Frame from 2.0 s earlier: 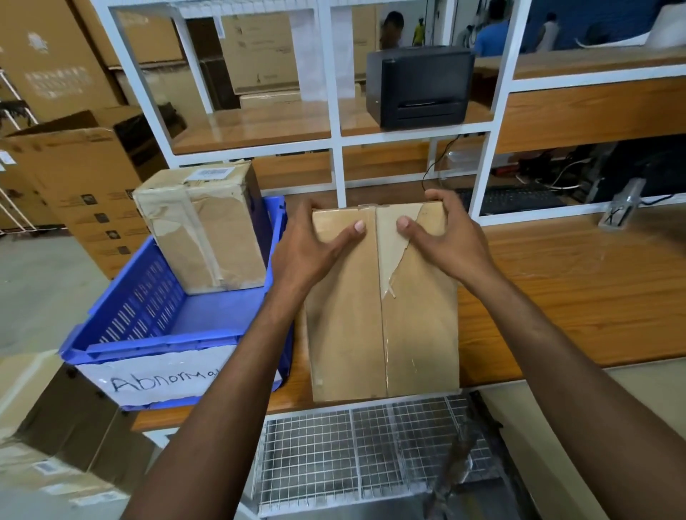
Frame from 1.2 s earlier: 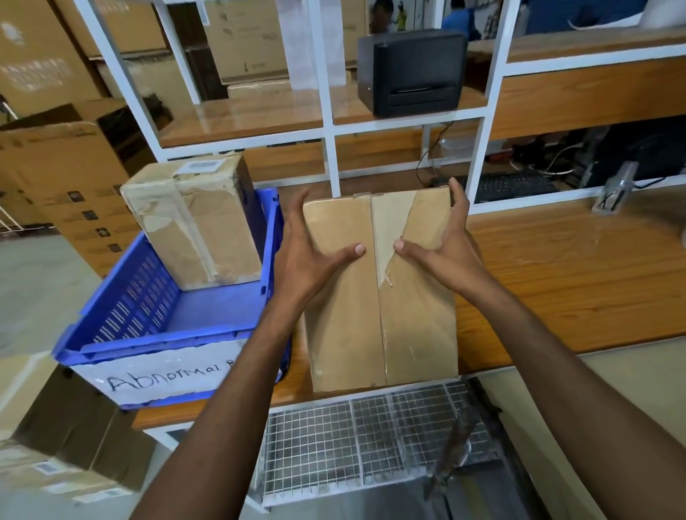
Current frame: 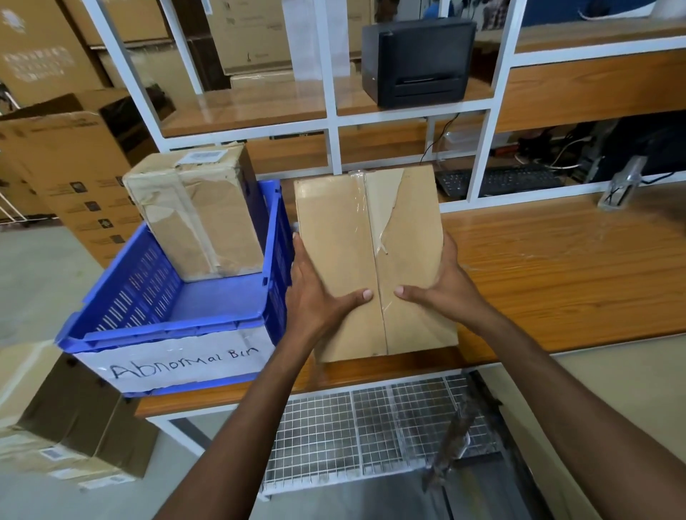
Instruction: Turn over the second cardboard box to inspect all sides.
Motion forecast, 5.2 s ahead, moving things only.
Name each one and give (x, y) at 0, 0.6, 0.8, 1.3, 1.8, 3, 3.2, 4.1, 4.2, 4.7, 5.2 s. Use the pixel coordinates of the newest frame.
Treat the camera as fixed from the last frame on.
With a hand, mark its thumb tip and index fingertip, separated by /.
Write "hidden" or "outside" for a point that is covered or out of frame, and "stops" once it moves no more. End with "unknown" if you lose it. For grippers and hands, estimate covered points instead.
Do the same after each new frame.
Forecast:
PICO cardboard box with a torn hole: (375, 261) (370, 257) (371, 258) (370, 253) (382, 294) (388, 243) (389, 244) (395, 230) (392, 236) (404, 274) (402, 269)
left hand: (372, 289)/(294, 233) (373, 306)/(299, 249) (372, 329)/(299, 255) (374, 321)/(297, 257) (371, 310)/(339, 275) (361, 290)/(301, 204) (364, 291)/(295, 198) (384, 272)/(335, 217) (378, 264)/(315, 217) (364, 284)/(377, 292) (375, 229)/(381, 246)
right hand: (395, 290)/(438, 227) (394, 302)/(435, 239) (401, 322)/(438, 242) (402, 319)/(434, 255) (407, 302)/(429, 262) (425, 282)/(461, 179) (425, 286)/(479, 173) (424, 273)/(446, 173) (427, 284)/(435, 178) (418, 298)/(388, 255) (413, 243)/(438, 219)

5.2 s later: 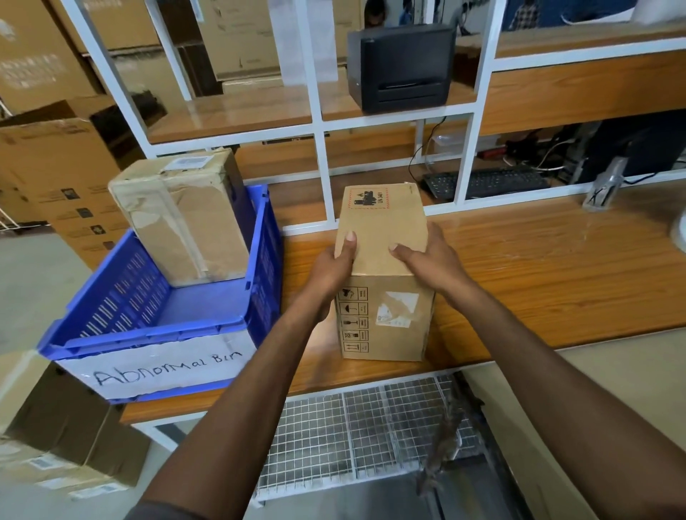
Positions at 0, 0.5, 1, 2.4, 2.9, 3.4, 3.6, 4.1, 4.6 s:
PICO cardboard box with a torn hole: (383, 270) (380, 254) (374, 275) (376, 261) (376, 257) (374, 250) (369, 241) (366, 237) (362, 239)
left hand: (354, 231)/(361, 248) (331, 223)/(330, 233) (306, 178)/(347, 211) (346, 186)/(318, 192) (349, 208)/(323, 196) (351, 241)/(322, 207) (349, 229)/(317, 208) (353, 248)/(321, 221) (345, 238)/(318, 219)
right hand: (393, 244)/(418, 220) (392, 274)/(418, 227) (432, 165)/(403, 191) (388, 171)/(399, 202) (383, 203)/(396, 204) (379, 229)/(404, 206) (377, 218)/(404, 202) (383, 247)/(406, 220) (381, 228)/(405, 201)

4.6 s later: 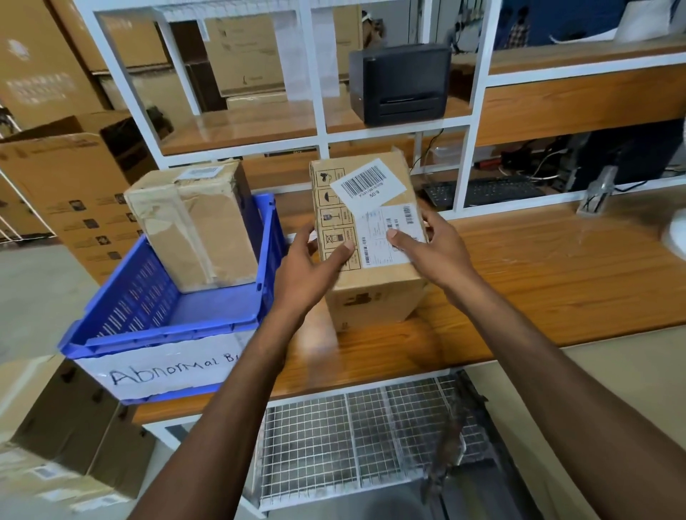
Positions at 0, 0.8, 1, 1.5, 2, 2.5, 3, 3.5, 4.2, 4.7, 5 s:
PICO cardboard box with a torn hole: (369, 240) (371, 238) (369, 259) (385, 292) (378, 272) (378, 260) (375, 251) (372, 245) (370, 250) (366, 255) (371, 262)
left hand: (354, 238)/(327, 222) (368, 265)/(323, 226) (351, 237)/(316, 203) (347, 203)/(330, 197) (356, 210)/(332, 197) (352, 213)/(324, 203) (349, 222)/(335, 215) (358, 235)/(334, 226) (360, 249)/(327, 240) (359, 262)/(333, 240) (366, 271)/(339, 248)
right hand: (387, 229)/(408, 205) (390, 258)/(404, 205) (389, 227)/(411, 186) (397, 187)/(419, 182) (390, 197)/(406, 184) (384, 208)/(402, 193) (389, 217)/(400, 212) (382, 232)/(400, 226) (385, 245)/(406, 233) (385, 251)/(404, 236) (390, 270)/(405, 241)

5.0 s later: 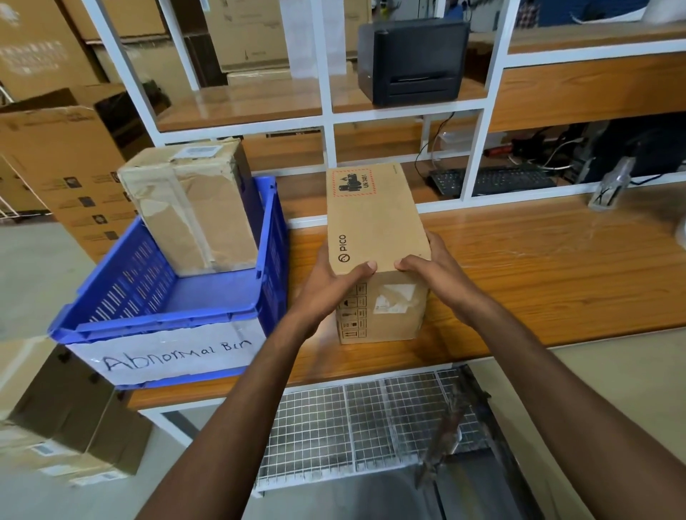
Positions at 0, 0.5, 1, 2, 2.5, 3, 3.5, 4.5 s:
PICO cardboard box with a torn hole: (377, 253) (377, 260) (386, 271) (376, 229) (369, 224) (368, 222) (380, 244) (383, 270)
left hand: (372, 263)/(343, 237) (364, 263)/(338, 242) (359, 205)/(336, 209) (361, 214)/(327, 182) (354, 220)/(325, 202) (358, 225)/(326, 206) (368, 230)/(349, 210) (357, 174)/(333, 199)
right hand: (397, 261)/(413, 231) (393, 260)/(417, 234) (406, 204)/(420, 201) (382, 212)/(420, 173) (380, 218)/(415, 193) (387, 222)/(415, 201) (400, 224)/(418, 196) (400, 164)/(414, 176)

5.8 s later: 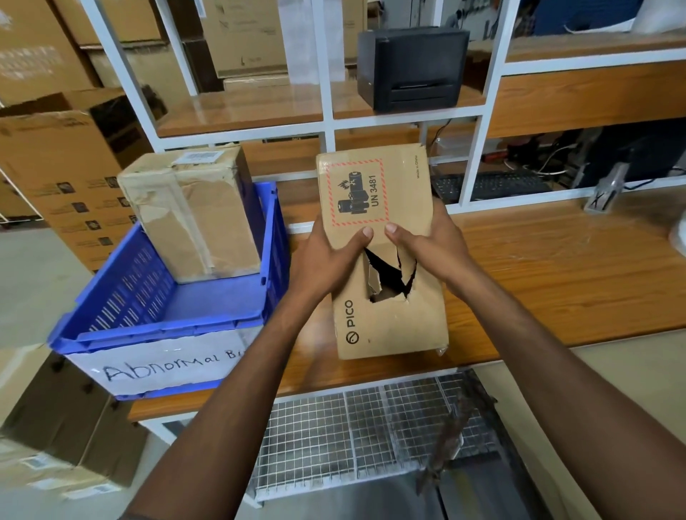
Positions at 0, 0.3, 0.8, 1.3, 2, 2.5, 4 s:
PICO cardboard box with a torn hole: (382, 251) (382, 247) (381, 248) (380, 242) (375, 233) (375, 233) (389, 273)
left hand: (367, 228)/(343, 213) (368, 231)/(343, 213) (374, 241)/(342, 219) (369, 261)/(309, 215) (378, 273)/(328, 225) (373, 283)/(334, 235) (359, 261)/(358, 248)
right hand: (387, 226)/(413, 198) (386, 230)/(411, 200) (384, 242)/(420, 195) (400, 253)/(425, 204) (391, 270)/(417, 228) (389, 280)/(415, 231) (402, 256)/(433, 232)

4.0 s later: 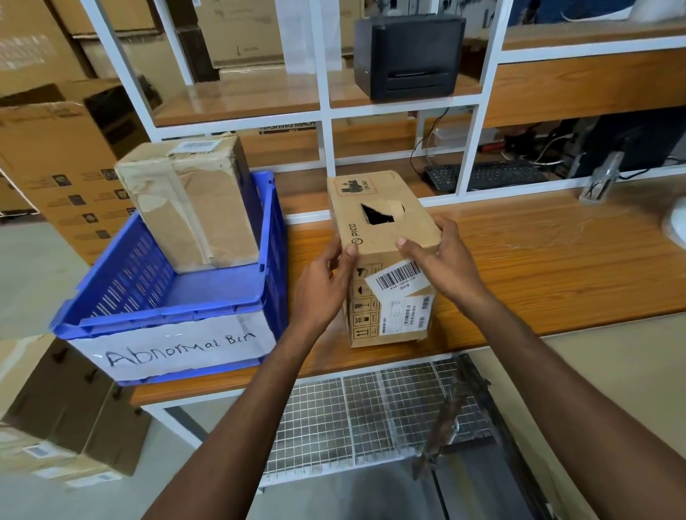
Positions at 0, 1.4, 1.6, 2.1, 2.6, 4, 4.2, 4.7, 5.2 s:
PICO cardboard box with a torn hole: (385, 257) (405, 256) (407, 256) (423, 242) (386, 250) (371, 262) (367, 264) (351, 264) (400, 210)
left hand: (355, 245)/(355, 233) (392, 278)/(401, 317) (391, 277)/(407, 322) (401, 278)/(386, 299) (341, 272)/(324, 295) (413, 251)/(400, 217) (404, 264)/(389, 237) (404, 266)/(390, 222) (377, 205)/(341, 176)
right hand: (398, 240)/(428, 218) (388, 269)/(429, 219) (398, 266)/(429, 220) (434, 224)/(460, 206) (399, 264)/(426, 213) (431, 254)/(426, 233) (416, 255)/(451, 239) (402, 307)/(420, 275) (424, 244)/(486, 225)

